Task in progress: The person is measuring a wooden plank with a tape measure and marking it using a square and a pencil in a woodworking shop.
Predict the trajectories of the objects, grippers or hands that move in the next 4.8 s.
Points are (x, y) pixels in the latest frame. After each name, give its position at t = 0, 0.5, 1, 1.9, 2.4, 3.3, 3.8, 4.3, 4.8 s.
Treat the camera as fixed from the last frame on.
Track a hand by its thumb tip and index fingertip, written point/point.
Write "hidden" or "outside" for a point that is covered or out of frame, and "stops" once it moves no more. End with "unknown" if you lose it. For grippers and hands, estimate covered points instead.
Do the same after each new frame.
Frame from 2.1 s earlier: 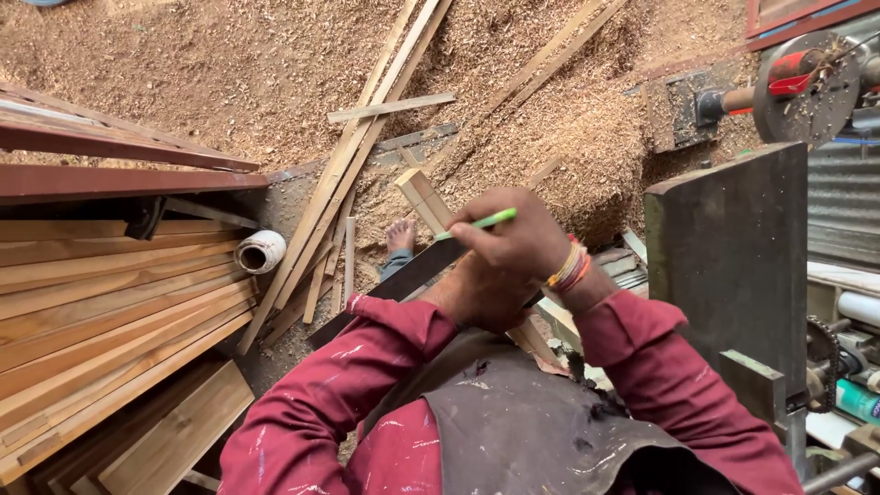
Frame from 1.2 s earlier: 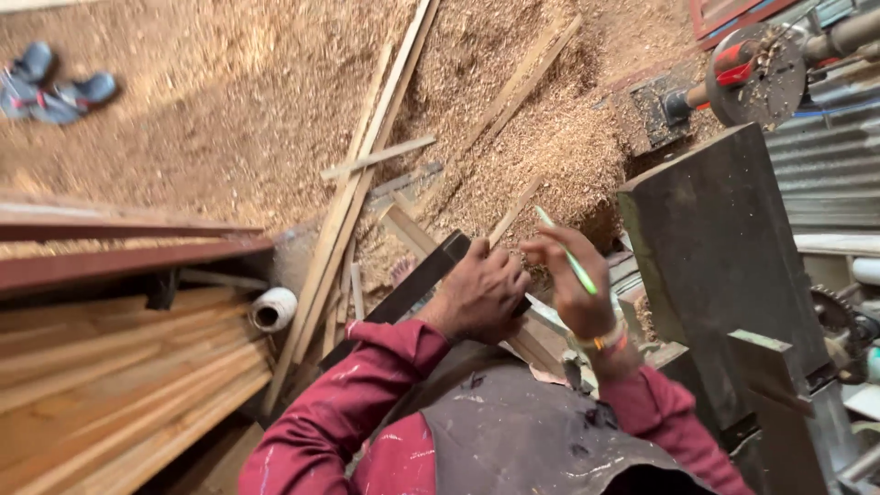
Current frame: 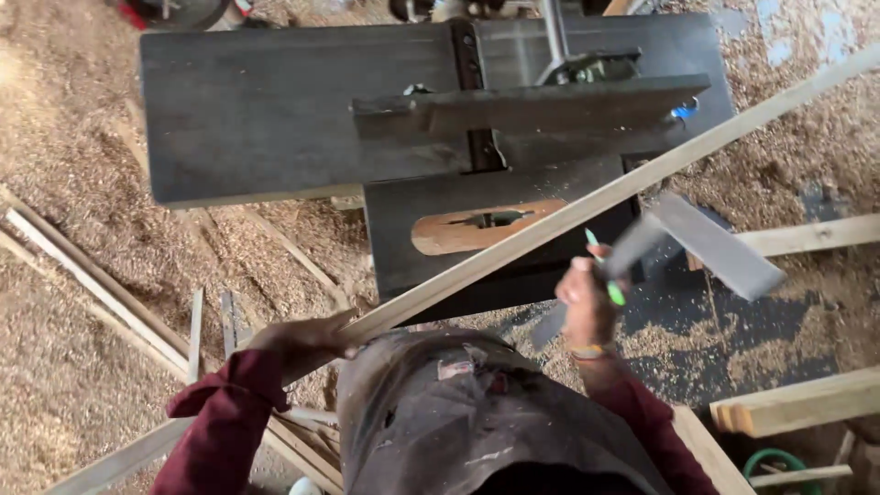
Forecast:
long wooden plank: (474, 268) (468, 255) (458, 247) (687, 154) (762, 160) (716, 145) stops
black metal try square: (667, 227) (649, 304) (645, 308) (748, 226) (826, 143) (823, 136) (813, 143) stops
green pencil: (605, 269) (616, 338) (626, 351) (778, 262) (866, 204) (860, 197) outside outside outside
left hand: (358, 347)/(349, 299) (310, 375)/(303, 296) (277, 332)/(261, 260) (717, 227)/(706, 199) (798, 134)/(783, 117) (798, 109)/(801, 87) stops
right hand: (575, 262)/(587, 243) (607, 315)/(606, 314) (613, 345)/(627, 334) (756, 261)/(764, 239) (839, 204)/(856, 189) (843, 200)/(847, 188) outside/(879, 181) outside outside

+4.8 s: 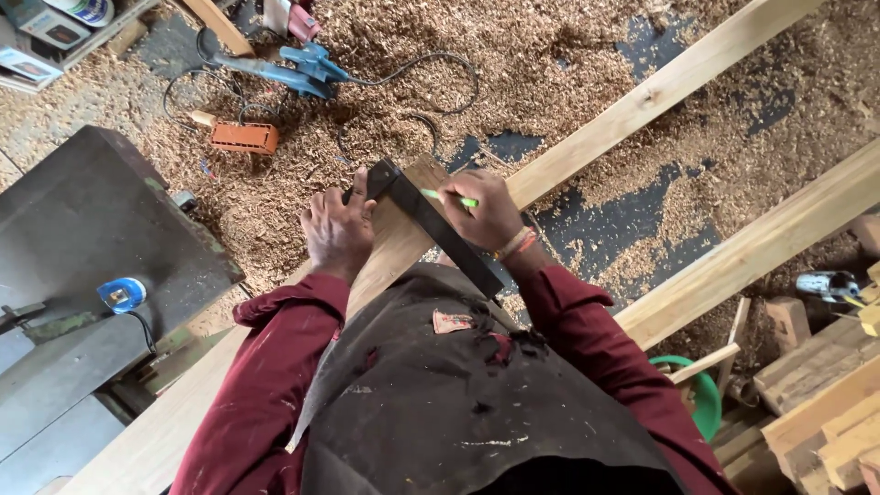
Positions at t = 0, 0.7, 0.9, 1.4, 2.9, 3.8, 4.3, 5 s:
black metal try square: (424, 216) (400, 232) (398, 231) (402, 221) (403, 219) (401, 221) (389, 241) (391, 242)
green pencil: (451, 198) (477, 200) (480, 195) (496, 194) (455, 203) (480, 220) (502, 193) (488, 206)
left hand: (370, 203)/(363, 169) (356, 219)/(337, 191) (353, 217)/(337, 189) (352, 205)/(341, 179) (358, 206)/(343, 178) (354, 206)/(339, 183) (343, 234)/(326, 205) (340, 228)/(326, 195)
right hand: (444, 192)/(448, 194) (465, 221)/(464, 197) (463, 225)/(469, 186) (480, 204)/(485, 180) (454, 203)/(445, 187) (475, 225)/(466, 205) (489, 210)/(490, 183) (473, 223)/(472, 199)

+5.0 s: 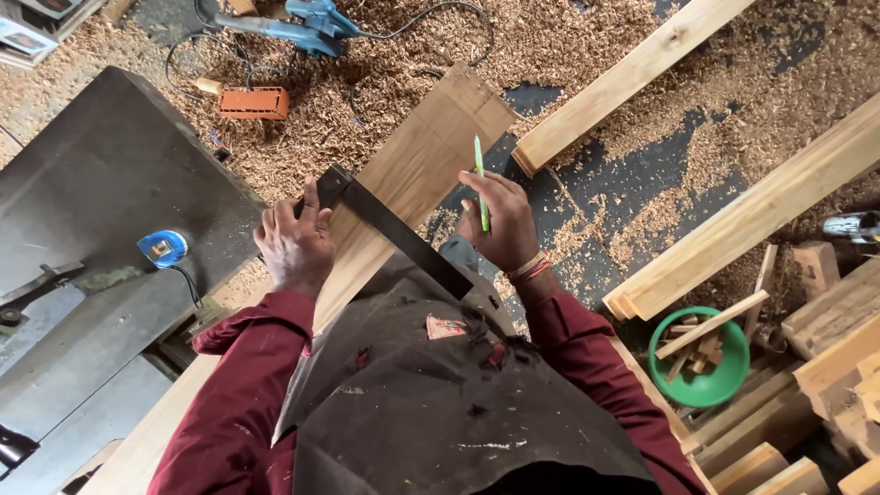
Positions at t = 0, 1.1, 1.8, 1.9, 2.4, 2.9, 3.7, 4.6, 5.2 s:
long wooden plank: (186, 392) (181, 400) (182, 394) (184, 393) (189, 390) (188, 393) (190, 392) (233, 358) (260, 371)
black metal try square: (384, 223) (382, 221) (380, 223) (379, 223) (379, 223) (379, 224) (380, 223) (375, 219) (358, 220)
green pencil: (481, 183) (390, 183) (459, 225) (459, 220) (455, 218) (444, 222) (436, 225) (522, 43) (513, 29)
left hand: (328, 209)/(311, 175) (330, 213)/(315, 184) (330, 211)/(311, 182) (333, 214)/(310, 185) (329, 212)/(306, 189) (332, 210)/(308, 188) (331, 211)/(308, 188) (330, 220)/(301, 199) (313, 242)/(274, 232)
right hand: (466, 202)/(464, 175) (379, 188)/(370, 167) (450, 222)/(442, 226) (453, 216)/(442, 217) (449, 214)/(438, 212) (435, 220)/(427, 215) (429, 223)/(421, 219) (501, 36)/(523, 29) (513, 18)/(516, 18)

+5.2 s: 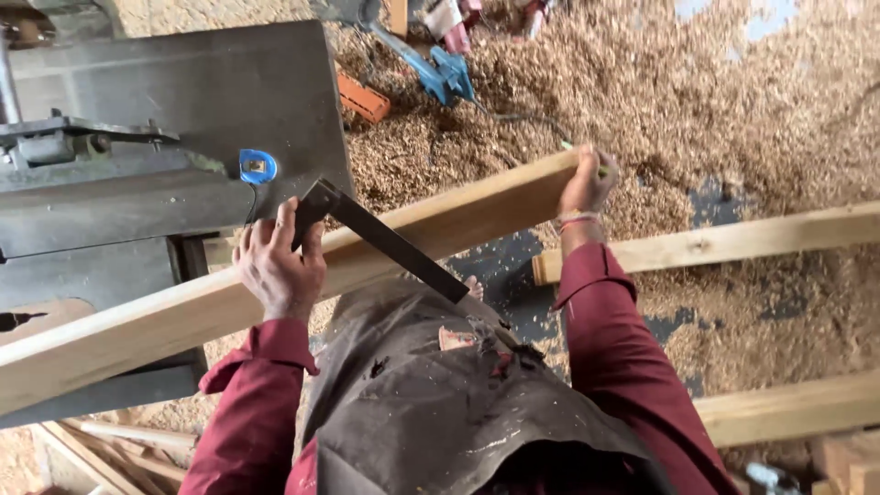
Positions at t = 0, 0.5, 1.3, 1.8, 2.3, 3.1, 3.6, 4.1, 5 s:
long wooden plank: (193, 313) (220, 309) (237, 292) (238, 293) (243, 290) (142, 330) (215, 316) (249, 299) (260, 294)
black metal try square: (371, 231) (406, 243) (441, 243) (441, 243) (440, 243) (465, 252) (486, 244) (498, 241) (494, 244)
green pencil: (583, 157) (567, 131) (569, 130) (523, 181) (473, 221) (544, 183) (559, 183) (566, 186) (546, 204)
left hand: (319, 227)/(292, 198) (358, 231)/(337, 207) (410, 216)/(393, 183) (407, 216)/(394, 181) (407, 216)/(393, 182) (421, 216)/(416, 184) (437, 208)/(430, 189) (455, 201)/(447, 171) (457, 201)/(443, 170)
right hand: (588, 148)/(589, 149) (591, 145)/(581, 145) (586, 141)/(578, 143) (525, 184)/(507, 178) (458, 219)/(450, 205) (523, 181)/(520, 160) (525, 192)/(540, 158) (536, 187)/(547, 164) (537, 195)/(528, 180)

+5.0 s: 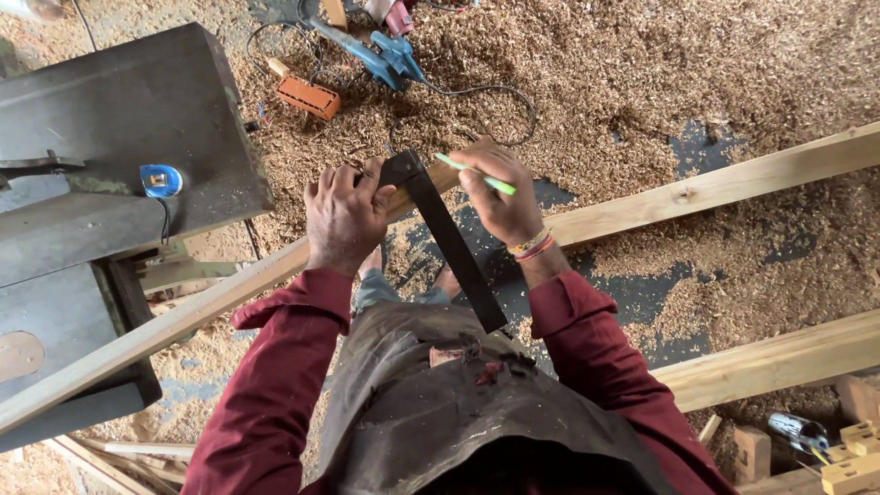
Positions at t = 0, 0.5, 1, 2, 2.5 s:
long wooden plank: (206, 308) (204, 309) (198, 315) (41, 456) (44, 428)
black metal try square: (440, 224) (439, 222) (443, 221) (184, 396) (59, 246)
green pencil: (477, 175) (481, 192) (507, 220) (272, 386) (145, 292)
left hand: (393, 186)/(376, 157) (391, 187)/(376, 158) (394, 186)/(377, 155) outside (60, 417)/(29, 410)
right hand: (466, 167)/(456, 154) (456, 184)/(451, 182) (478, 209)/(470, 200) (284, 403)/(234, 378) (151, 311)/(107, 273)

